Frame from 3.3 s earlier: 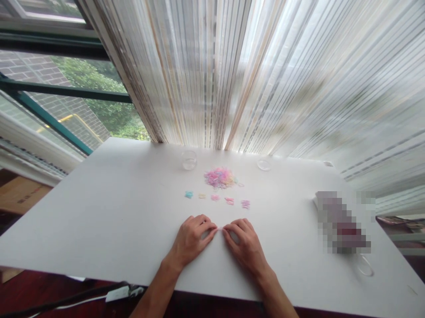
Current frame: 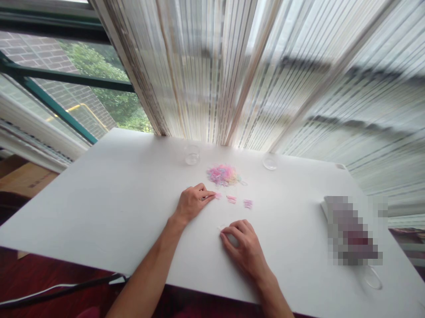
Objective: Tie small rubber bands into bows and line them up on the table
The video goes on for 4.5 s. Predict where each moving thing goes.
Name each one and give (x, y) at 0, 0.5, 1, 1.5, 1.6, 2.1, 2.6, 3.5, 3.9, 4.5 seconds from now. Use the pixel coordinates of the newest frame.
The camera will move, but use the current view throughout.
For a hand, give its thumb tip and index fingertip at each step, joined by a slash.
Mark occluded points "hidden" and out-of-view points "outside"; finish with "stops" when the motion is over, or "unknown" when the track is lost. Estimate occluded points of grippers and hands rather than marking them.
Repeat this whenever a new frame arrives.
pale translucent rubber band: hidden hidden (223, 235) (224, 234) (225, 235) (222, 234) (223, 233) (220, 204) (214, 195) (215, 194)
left hand: (212, 196)/(215, 195) (211, 202)/(216, 197) (217, 235)/(221, 232) (218, 233)/(221, 233) (218, 233)/(221, 232) (217, 233)/(220, 233) (217, 233)/(219, 233) (216, 206)/(219, 206) (210, 196)/(211, 196) (210, 195)/(212, 194)
right hand: (225, 233)/(222, 235) (227, 231)/(224, 234) (231, 241)/(228, 236) (232, 236)/(228, 237) stops

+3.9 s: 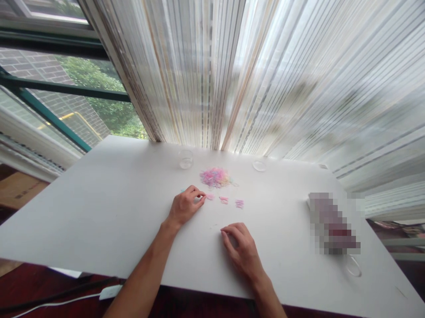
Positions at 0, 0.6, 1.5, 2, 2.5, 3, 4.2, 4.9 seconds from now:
pale yellow rubber band: (216, 225) (216, 225) (216, 225) (216, 225) (214, 233) (216, 234) (202, 206) (197, 194)
left hand: (203, 197)/(204, 197) (203, 196)/(205, 196) (209, 226)/(210, 224) (210, 231)/(212, 233) (208, 234)/(211, 234) (209, 236)/(213, 235) (198, 209)/(201, 208) (192, 196)/(194, 195)

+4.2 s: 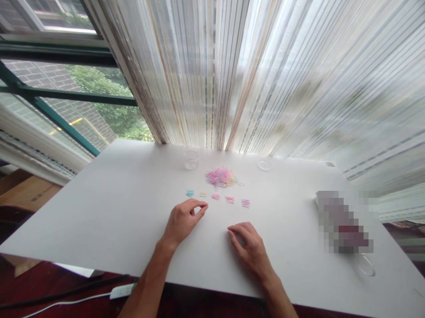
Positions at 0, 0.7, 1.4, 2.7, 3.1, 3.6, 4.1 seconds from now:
pale yellow rubber band: (209, 206) (203, 194) hidden (203, 195) hidden hidden hidden
left hand: (205, 208)/(207, 207) (198, 196)/(200, 195) (205, 191)/(208, 188) (209, 172)/(211, 172) (214, 174)/(216, 172) (213, 171)/(214, 171) (216, 174)/(219, 174)
right hand: (232, 232)/(227, 232) (232, 231)/(227, 231) (232, 233)/(228, 232) (257, 184)/(255, 188) stops

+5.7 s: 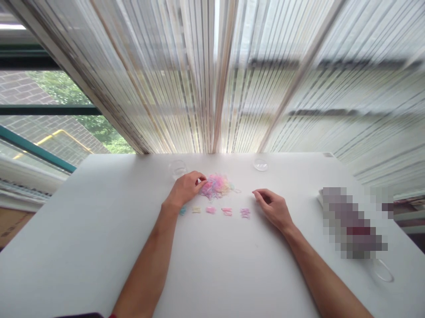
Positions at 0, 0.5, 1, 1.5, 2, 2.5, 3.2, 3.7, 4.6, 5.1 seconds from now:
small bunch of pastel rubber bands: hidden hidden hidden hidden (207, 180) (209, 182) (215, 200) (227, 258) stops
left hand: (206, 182)/(205, 183) (207, 181)/(207, 182) (206, 182)/(208, 182) (208, 182)/(208, 182) (207, 179)/(208, 179) (209, 177)/(208, 176) (215, 194)/(213, 192) (224, 247)/(226, 244) (218, 248)/(222, 240) (218, 249)/(221, 248)
right hand: (255, 193)/(253, 196) (255, 193)/(253, 196) (255, 193)/(253, 196) (255, 193)/(253, 196) (255, 194)/(253, 196) (256, 194)/(253, 197) (256, 195)/(253, 196) (257, 194)/(254, 195) (232, 247)/(227, 240) (229, 249)/(228, 250)

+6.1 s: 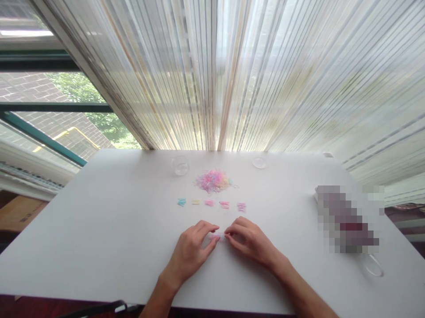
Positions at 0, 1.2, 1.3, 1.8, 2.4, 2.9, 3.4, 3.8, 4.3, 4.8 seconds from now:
pink rubber band: hidden (225, 228) (228, 223) (225, 213) (208, 203) (208, 203) (212, 206) (228, 221) (227, 222) (208, 203)
left hand: (216, 236)/(220, 232) (218, 229)/(222, 230) (221, 225)/(224, 226) (222, 213)/(224, 214) (205, 204)/(205, 204) (206, 204)/(207, 204) (210, 207)/(211, 206) (225, 221)/(225, 218) (222, 222)/(225, 220) (204, 204)/(207, 202)
right hand: (229, 235)/(226, 237) (233, 228)/(230, 230) (235, 224)/(233, 227) (241, 219)/(239, 220) (239, 220)/(236, 224) (238, 221)/(235, 225) (239, 221)/(234, 221) (236, 224)/(232, 219) (235, 223)/(231, 226) (236, 224)/(232, 227)

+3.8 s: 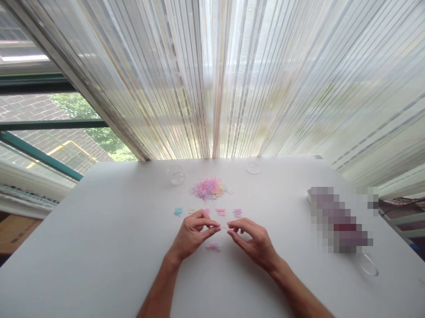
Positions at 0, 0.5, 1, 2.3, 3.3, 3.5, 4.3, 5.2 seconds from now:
pink rubber band: (224, 229) (223, 230) (204, 212) (206, 212) hidden hidden hidden hidden
left hand: (220, 228)/(221, 226) (218, 230)/(221, 228) (200, 213)/(203, 211) (203, 220)/(206, 216) (210, 245)/(213, 246) (208, 243)/(212, 243) (211, 241)/(213, 243) (212, 244)/(215, 242)
right hand: (232, 231)/(228, 227) (231, 231)/(227, 233) (232, 232)/(228, 234) (228, 239)/(225, 239) (222, 244)/(219, 247) (222, 243)/(219, 246) (220, 245)/(217, 243) (222, 243)/(218, 243)

